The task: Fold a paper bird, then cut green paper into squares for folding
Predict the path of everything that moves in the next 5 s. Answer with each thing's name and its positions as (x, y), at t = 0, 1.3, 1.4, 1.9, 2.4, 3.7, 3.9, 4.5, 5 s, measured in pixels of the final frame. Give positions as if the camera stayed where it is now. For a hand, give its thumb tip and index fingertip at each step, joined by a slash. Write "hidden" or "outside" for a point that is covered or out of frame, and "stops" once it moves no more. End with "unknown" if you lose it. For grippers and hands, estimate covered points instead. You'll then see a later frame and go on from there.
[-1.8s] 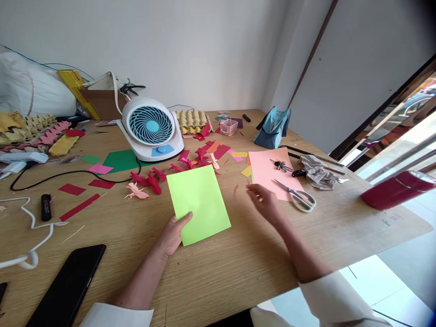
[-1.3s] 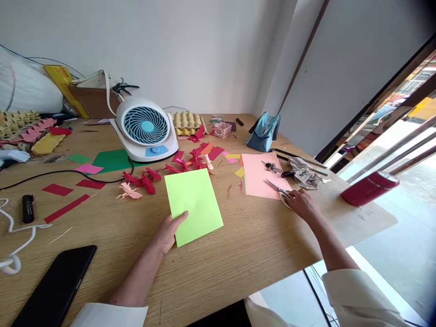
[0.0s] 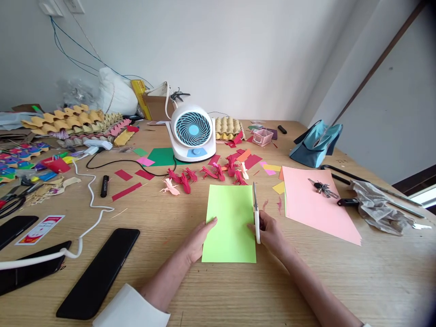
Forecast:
lime green paper sheet: (230, 223) (231, 223) (230, 223) (231, 222) (231, 220) (237, 250) (221, 259) (227, 226) (225, 215)
white-handled scissors: (256, 213) (260, 214) (260, 214) (259, 215) (260, 215) (280, 207) (277, 209) stops
left hand: (221, 217)/(226, 220) (222, 224)/(228, 222) (222, 223)/(229, 222) (226, 229)/(230, 224) (226, 228)/(229, 222) (229, 246)/(236, 239) (230, 249)/(238, 254) (225, 228)/(227, 222) (221, 220)/(221, 215)
right hand: (247, 226)/(253, 225) (249, 227)/(253, 225) (249, 226)/(253, 224) (248, 227)/(255, 226) (249, 226)/(255, 225) (263, 213)/(263, 211) stops

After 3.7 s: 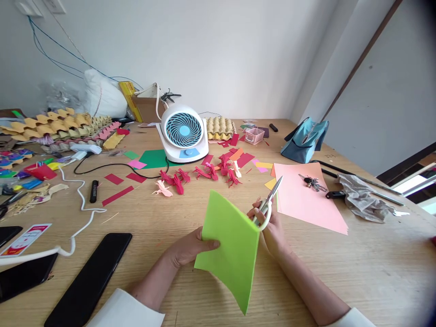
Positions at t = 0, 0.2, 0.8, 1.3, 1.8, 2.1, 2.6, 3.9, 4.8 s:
lime green paper sheet: (229, 247) (213, 257) (220, 224) (218, 214) (214, 212) (223, 222) (225, 221) (224, 221) (188, 194)
white-handled scissors: (268, 203) (265, 204) (264, 204) (265, 203) (263, 204) (265, 204) (264, 204) (258, 206) (255, 208)
left hand: (221, 244)/(229, 237) (221, 247)/(230, 251) (217, 226)/(220, 221) (214, 219)/(214, 214) (213, 219)/(213, 212) (219, 231)/(216, 227) (216, 225)/(220, 220) (218, 229)/(223, 220) (191, 206)/(188, 196)
right hand: (254, 209)/(255, 207) (253, 210)/(253, 208) (253, 210)/(253, 209) (253, 210)/(253, 209) (252, 210)/(252, 209) (253, 211)/(253, 208) (253, 210)/(252, 208) (244, 217)/(250, 215) (246, 214)/(245, 217)

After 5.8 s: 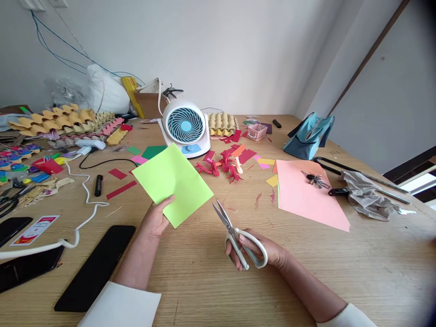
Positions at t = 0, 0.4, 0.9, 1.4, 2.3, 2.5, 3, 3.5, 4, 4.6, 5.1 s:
lime green paper sheet: (173, 184) (175, 184) (176, 185) (175, 185) (196, 193) (204, 196) (206, 196) (203, 195) (210, 200) (208, 198) (202, 194)
white-handled scissors: (233, 233) (233, 232) (234, 230) (234, 230) (247, 209) (252, 206) (248, 208) (250, 207) (252, 206) (249, 207) (245, 209)
left hand: (177, 195)/(174, 184) (177, 196)/(174, 185) (178, 196)/(176, 185) (178, 196)/(176, 185) (198, 204)/(196, 194) (205, 208)/(203, 196) (207, 209)/(205, 198) (205, 208)/(202, 197) (209, 212)/(209, 202) (208, 211)/(206, 200) (203, 207)/(202, 197)
right hand: (240, 237)/(227, 255) (239, 236)/(229, 257) (239, 233)/(228, 255) (240, 234)/(226, 252) (235, 221)/(235, 215) (236, 217)/(240, 211) (234, 220)/(239, 217) (236, 219)/(241, 216) (238, 217)/(242, 213) (237, 220)/(241, 217) (235, 225)/(237, 219)

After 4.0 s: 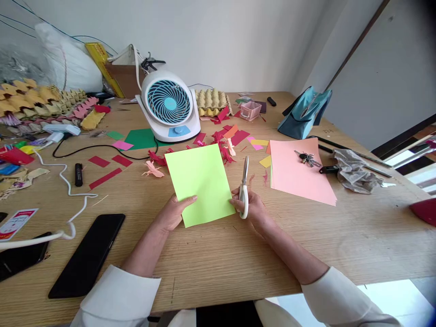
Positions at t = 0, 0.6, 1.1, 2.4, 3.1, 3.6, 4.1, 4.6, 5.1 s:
lime green paper sheet: (201, 183) (199, 182) (192, 178) (207, 190) (207, 195) (213, 199) (220, 201) (216, 202) (205, 198)
white-handled scissors: (244, 187) (241, 188) (238, 191) (243, 188) (237, 191) (239, 190) (238, 193) (236, 194) (242, 193)
left hand: (200, 196)/(200, 186) (198, 195)/(197, 184) (193, 192)/(192, 182) (198, 201)/(203, 193) (204, 198)/(203, 195) (193, 184)/(215, 189) (205, 193)/(220, 188) (215, 203)/(220, 197) (211, 200)/(208, 195)
right hand: (230, 199)/(234, 195) (229, 202)/(233, 198) (228, 207)/(229, 201) (231, 200)/(236, 196) (228, 205)/(232, 203) (231, 202)/(237, 203) (230, 203)/(239, 205) (229, 205)/(238, 205) (232, 202)/(231, 198)

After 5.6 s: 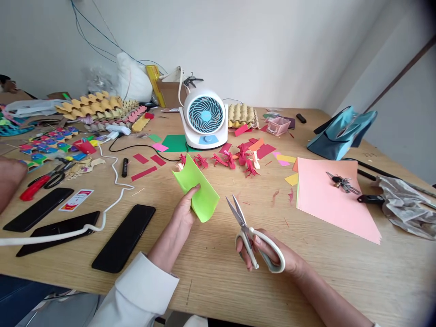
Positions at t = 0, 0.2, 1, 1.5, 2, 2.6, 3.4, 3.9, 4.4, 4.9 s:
lime green paper sheet: (197, 188) (197, 188) (200, 188) (201, 188) (200, 187) (205, 188) (209, 191) (213, 193) (216, 195) (219, 196)
left hand: (201, 186)/(200, 185) (202, 186)/(202, 185) (206, 187)/(202, 184) (205, 187)/(203, 184) (205, 186)/(202, 184) (210, 189)/(207, 186) (214, 190)/(211, 188) (219, 194)/(217, 190) (222, 196)/(220, 192) (225, 198)/(223, 194)
right hand: (253, 238)/(238, 255) (250, 243)/(238, 261) (249, 239)/(237, 255) (247, 236)/(241, 252) (248, 235)/(244, 252) (247, 233)/(243, 251) (247, 232)/(243, 250) (248, 230)/(243, 247) (248, 229)/(243, 244) (248, 228)/(243, 243)

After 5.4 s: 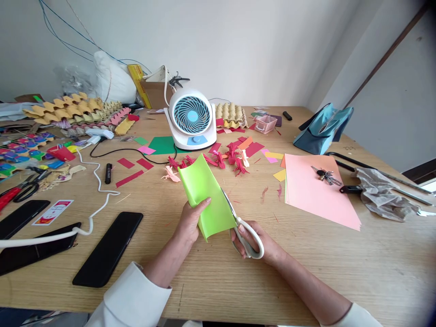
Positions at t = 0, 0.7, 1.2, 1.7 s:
right hand: (237, 227)/(232, 242) (237, 226)/(229, 241) (241, 222)/(238, 247) (240, 221)/(241, 246)

